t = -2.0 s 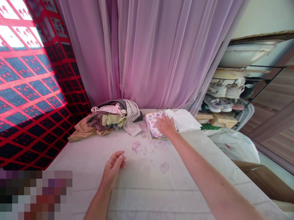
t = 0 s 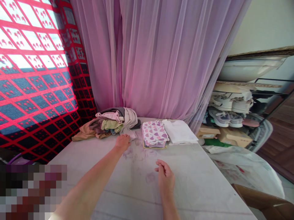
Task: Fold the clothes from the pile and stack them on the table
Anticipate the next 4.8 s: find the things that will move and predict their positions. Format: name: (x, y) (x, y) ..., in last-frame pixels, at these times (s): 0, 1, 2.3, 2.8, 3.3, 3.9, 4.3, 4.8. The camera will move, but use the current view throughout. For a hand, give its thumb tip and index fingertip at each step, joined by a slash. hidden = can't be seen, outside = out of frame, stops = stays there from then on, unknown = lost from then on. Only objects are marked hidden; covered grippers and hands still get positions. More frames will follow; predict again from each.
light grey ribbed pants: (130, 121) (114, 141) (127, 178) (128, 177) (130, 177) (131, 184) (129, 202) (135, 185)
dark grey garment: (120, 112) (120, 112) (120, 112) (122, 127) (121, 115) stops
left hand: (131, 142)/(131, 139) (95, 183)/(85, 186) (116, 194)/(116, 199) (122, 141)/(124, 132) (124, 127)/(123, 120) (117, 182)/(115, 186) (116, 164)/(115, 164) (122, 142)/(121, 141)
right hand: (160, 164)/(157, 161) (158, 166)/(154, 163) (151, 165)/(150, 159) (152, 178)/(147, 169) (153, 176)/(148, 167) (158, 178)/(154, 171) (166, 189)/(161, 175) (168, 190)/(163, 174)

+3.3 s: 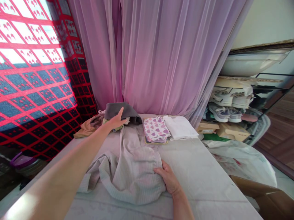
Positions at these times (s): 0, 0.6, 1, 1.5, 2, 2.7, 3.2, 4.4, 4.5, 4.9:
light grey ribbed pants: (133, 171) (136, 175) (135, 190) (138, 177) (130, 172) (129, 172) (126, 168) (127, 169) (126, 169) (125, 167)
left hand: (126, 123)/(124, 116) (121, 175)/(118, 180) (119, 159)/(118, 159) (124, 138)/(122, 137) (87, 115)/(87, 113) (94, 174)/(97, 164) (80, 171)/(83, 176) (91, 190)/(104, 181) (88, 188)/(104, 177) (85, 179)/(91, 176)
right hand: (155, 169)/(150, 161) (161, 171)/(156, 165) (168, 182)/(163, 169) (171, 182)/(165, 168) (164, 168)/(163, 155) (171, 174)/(173, 163) (169, 164)/(172, 158) (165, 199)/(161, 185) (166, 194)/(161, 185) (171, 188)/(167, 185)

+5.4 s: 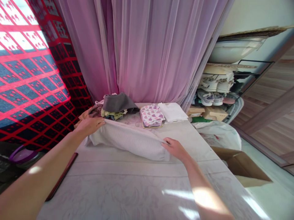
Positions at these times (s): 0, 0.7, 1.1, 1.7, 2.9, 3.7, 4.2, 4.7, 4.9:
light grey ribbed pants: (130, 139) (136, 142) (144, 144) (147, 142) (131, 146) (126, 145) stops
left hand: (105, 124)/(104, 125) (111, 130)/(111, 130) (113, 135)/(113, 136) (110, 139)/(110, 140) (85, 154)/(89, 153) (164, 160)/(166, 147) (162, 129)/(165, 129) (168, 144)/(170, 140) (170, 154)/(171, 145)
right hand: (162, 145)/(162, 147) (167, 145)/(168, 145) (179, 141)/(177, 140) (185, 134)/(182, 133) (178, 159)/(172, 157) (171, 138)/(172, 136) (169, 140)/(170, 131) (172, 140)/(171, 137) (179, 142)/(177, 141)

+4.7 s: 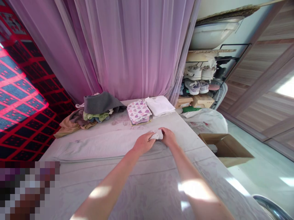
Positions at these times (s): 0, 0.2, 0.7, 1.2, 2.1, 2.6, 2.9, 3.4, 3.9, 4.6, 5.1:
light grey ribbed pants: (111, 147) (112, 147) (113, 147) (113, 145) (115, 149) (117, 148) (117, 146) (116, 147) (114, 146) (115, 146) (117, 148)
left hand: (154, 139)/(157, 135) (157, 149)/(158, 139) (154, 152)/(157, 143) (157, 156)/(157, 146) (126, 139)/(122, 146) (123, 130)/(124, 131) (125, 129)/(125, 128) (122, 138)/(124, 134) (106, 156)/(109, 156) (106, 157)/(107, 158) (81, 154)/(86, 149)
right hand: (160, 134)/(158, 131) (166, 135)/(164, 134) (165, 141)/(165, 136) (160, 133)/(160, 130) (161, 143)/(157, 140) (160, 140)/(161, 133) (159, 139)/(162, 131) (152, 145)/(149, 143) (149, 153)/(146, 153) (139, 146)/(137, 144) (127, 146)/(127, 137)

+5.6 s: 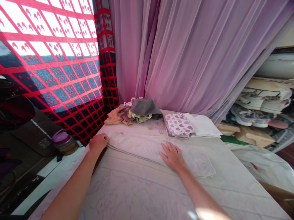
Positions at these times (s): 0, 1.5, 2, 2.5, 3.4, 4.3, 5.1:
light grey ribbed pants: (153, 150) (155, 154) (160, 154) (169, 155) (167, 156) stops
left hand: (108, 137)/(106, 139) (112, 134)/(108, 137) (130, 129)/(130, 131) (149, 147)/(150, 144) (136, 150)/(137, 145) (130, 151)/(131, 144) (133, 147)/(129, 143)
right hand: (162, 153)/(162, 145) (145, 153)/(145, 144) (149, 148)/(146, 144) (152, 146)/(154, 141) (143, 138)/(138, 136) (143, 140)/(140, 134) (146, 154)/(150, 144)

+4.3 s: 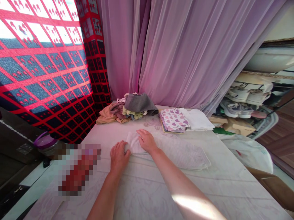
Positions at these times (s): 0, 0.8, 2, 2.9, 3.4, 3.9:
light grey ribbed pants: (163, 152) (164, 150) (152, 150) (151, 152) stops
left hand: (126, 150)/(127, 143) (129, 146)/(124, 142) (115, 150)/(116, 143) (180, 161)/(182, 156) (183, 166)/(182, 156) (187, 164)/(187, 156)
right hand: (139, 138)/(136, 132) (143, 152)/(146, 141) (189, 152)/(188, 153) (189, 164)/(185, 148) (192, 162)/(188, 150) (193, 156)/(190, 149)

